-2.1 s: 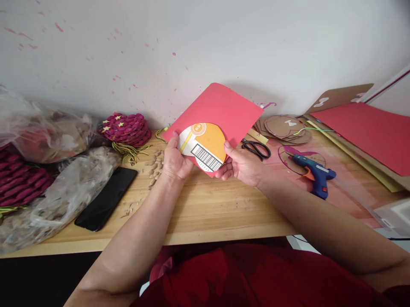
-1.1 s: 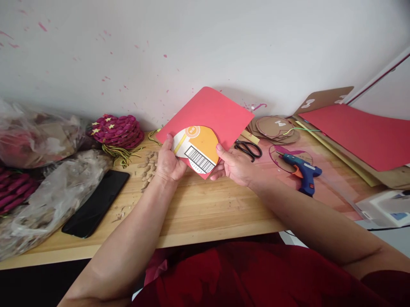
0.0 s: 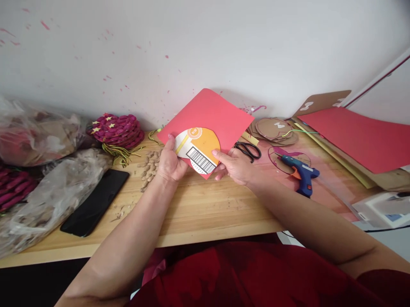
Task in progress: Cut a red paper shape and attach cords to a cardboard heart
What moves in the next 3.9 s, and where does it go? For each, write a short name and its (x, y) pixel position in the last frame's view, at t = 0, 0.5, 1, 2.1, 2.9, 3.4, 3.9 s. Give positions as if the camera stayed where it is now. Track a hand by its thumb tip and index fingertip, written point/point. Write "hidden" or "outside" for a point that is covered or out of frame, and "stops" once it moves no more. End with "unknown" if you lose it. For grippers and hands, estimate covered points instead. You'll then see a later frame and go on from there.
red paper sheet: (206, 125) (210, 120) stops
cardboard heart with barcode: (199, 149) (204, 142) (208, 137) stops
left hand: (172, 133)/(187, 129) (186, 132)/(193, 130) (211, 155)/(205, 145) (182, 130)/(184, 135) (189, 139)/(185, 127) stops
right hand: (209, 152)/(204, 156) (214, 146)/(211, 150) (219, 141)/(215, 147) (218, 142)/(213, 148) (220, 142)/(218, 145) stops

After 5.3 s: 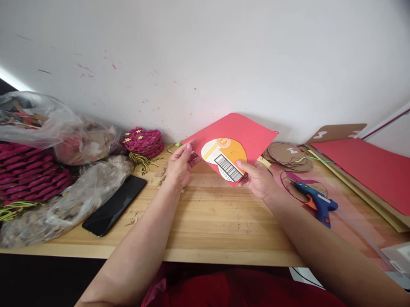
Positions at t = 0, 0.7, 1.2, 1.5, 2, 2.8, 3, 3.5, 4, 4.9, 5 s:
red paper sheet: (229, 142) (230, 146) (229, 150) (228, 151) (229, 152) (220, 152) (221, 152) (218, 149) (215, 147) (216, 152) (215, 152)
cardboard heart with barcode: (225, 158) (229, 153) (229, 153) (228, 154) (226, 155) (216, 163) (217, 163) (213, 160) (210, 158) (212, 162) (212, 162)
left hand: (193, 144)/(194, 142) (196, 153)/(209, 157) (204, 156)/(221, 165) (213, 164)/(221, 166) (215, 169)/(220, 163) (213, 158)/(215, 148) (214, 160)/(212, 147) (210, 158)/(207, 145) (205, 157)/(204, 144) (210, 160)/(209, 147) (210, 160)/(209, 147)
right hand: (236, 162)/(232, 168) (239, 158)/(235, 163) (240, 158)/(236, 162) (239, 158)/(233, 162) (237, 160)/(232, 165) (227, 168)/(221, 174) (226, 168)/(222, 174) (231, 165)/(229, 167) (232, 165)/(235, 159) (228, 165)/(233, 169) (228, 165)/(233, 169)

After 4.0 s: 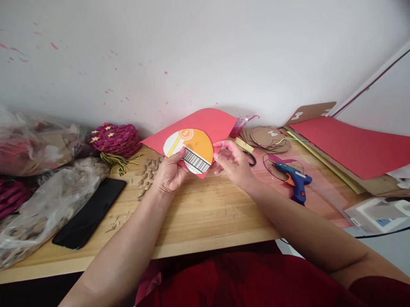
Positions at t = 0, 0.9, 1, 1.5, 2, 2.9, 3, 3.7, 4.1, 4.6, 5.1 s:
left hand: (185, 148)/(183, 135) (190, 152)/(189, 138) (191, 152)/(189, 138) (191, 152)/(190, 138) (193, 153)/(190, 137) (196, 155)/(191, 137) (196, 156)/(191, 136) (195, 155)/(191, 137) (188, 151)/(184, 135) (184, 151)/(184, 136) (184, 152)/(187, 138)
right hand: (212, 154)/(215, 147) (209, 154)/(216, 158) (210, 154)/(216, 158) (210, 155)/(218, 157) (210, 155)/(218, 156) (210, 155)/(217, 156) (210, 155)/(217, 156) (210, 155)/(217, 155) (220, 142)/(220, 153) (206, 165)/(207, 169) (205, 165)/(206, 168)

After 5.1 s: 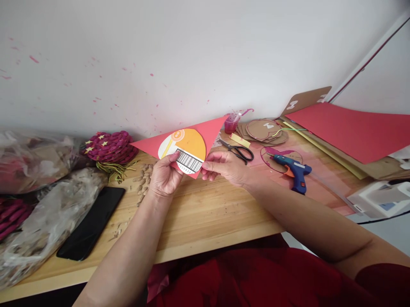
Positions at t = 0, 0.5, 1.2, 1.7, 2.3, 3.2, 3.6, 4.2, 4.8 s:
cardboard heart with barcode: (183, 150) (182, 150) (186, 151) (190, 147) (192, 147) (190, 149) stops
left hand: (179, 153)/(181, 139) (179, 153)/(179, 138) (184, 152)/(179, 137) (164, 139)/(177, 132) (164, 143)/(174, 134) (165, 146)/(172, 138) (165, 147)/(172, 138) (165, 146)/(172, 139) (160, 144)/(177, 136)

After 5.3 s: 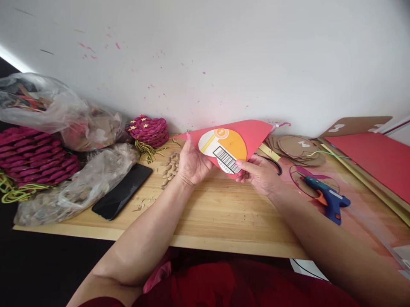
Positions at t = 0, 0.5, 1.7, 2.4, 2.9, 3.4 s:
red paper sheet: (225, 143) (226, 144) (225, 144) (233, 146) stops
cardboard heart with barcode: (224, 149) (222, 152) (222, 152) (228, 157) stops
left hand: (191, 131)/(215, 130) (215, 144)/(223, 139) (214, 146)/(221, 141) (225, 150)/(226, 140) (232, 158)/(232, 145) (232, 159)/(232, 146)
right hand: (235, 162)/(234, 165) (233, 163)/(232, 169) (245, 150)/(239, 161) (241, 155)/(242, 149) stops

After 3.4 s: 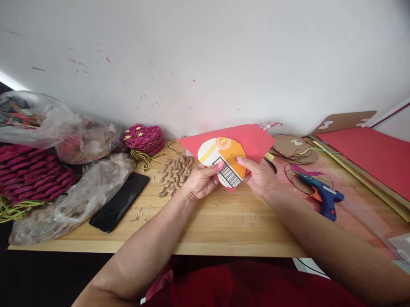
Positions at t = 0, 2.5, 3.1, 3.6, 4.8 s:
red paper sheet: (228, 149) (211, 138) (209, 137) (205, 136) (217, 144)
cardboard heart with barcode: (223, 160) (205, 151) (205, 151) (202, 150) (212, 157)
black-handled scissors: (271, 165) hidden (254, 161) (243, 156) (252, 156)
left hand: (226, 163)/(225, 150) (201, 148)/(204, 141) (200, 148)/(199, 139) (196, 146)/(195, 138) (207, 152)/(208, 143)
right hand: (235, 156)/(237, 152) (244, 175)/(239, 181) (253, 162)/(259, 164) (241, 160)/(244, 163) (243, 155)/(244, 151)

